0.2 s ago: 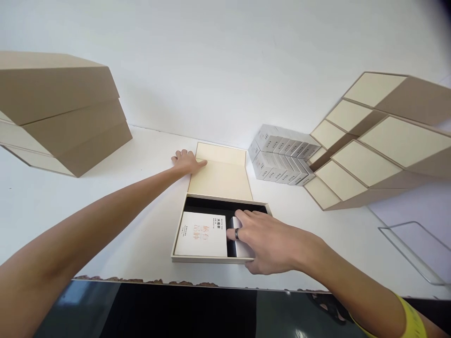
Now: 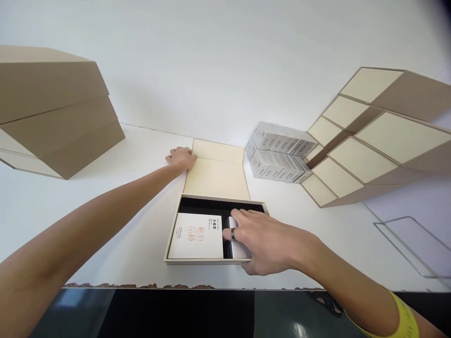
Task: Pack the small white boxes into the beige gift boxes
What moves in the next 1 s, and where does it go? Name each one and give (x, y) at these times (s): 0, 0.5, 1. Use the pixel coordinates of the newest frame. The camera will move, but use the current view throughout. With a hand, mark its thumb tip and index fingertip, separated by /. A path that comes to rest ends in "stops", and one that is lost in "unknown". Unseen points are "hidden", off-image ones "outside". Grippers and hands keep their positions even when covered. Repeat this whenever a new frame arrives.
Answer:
beige gift box with hinged lid: (217, 204) (220, 204) (225, 222)
small white box with orange print: (250, 238) (249, 240) (243, 252)
left hand: (197, 156)/(190, 154) (186, 153)/(190, 153) (170, 200)/(190, 194)
right hand: (248, 270)/(231, 249) (248, 267)/(228, 247) (254, 265)/(255, 257)

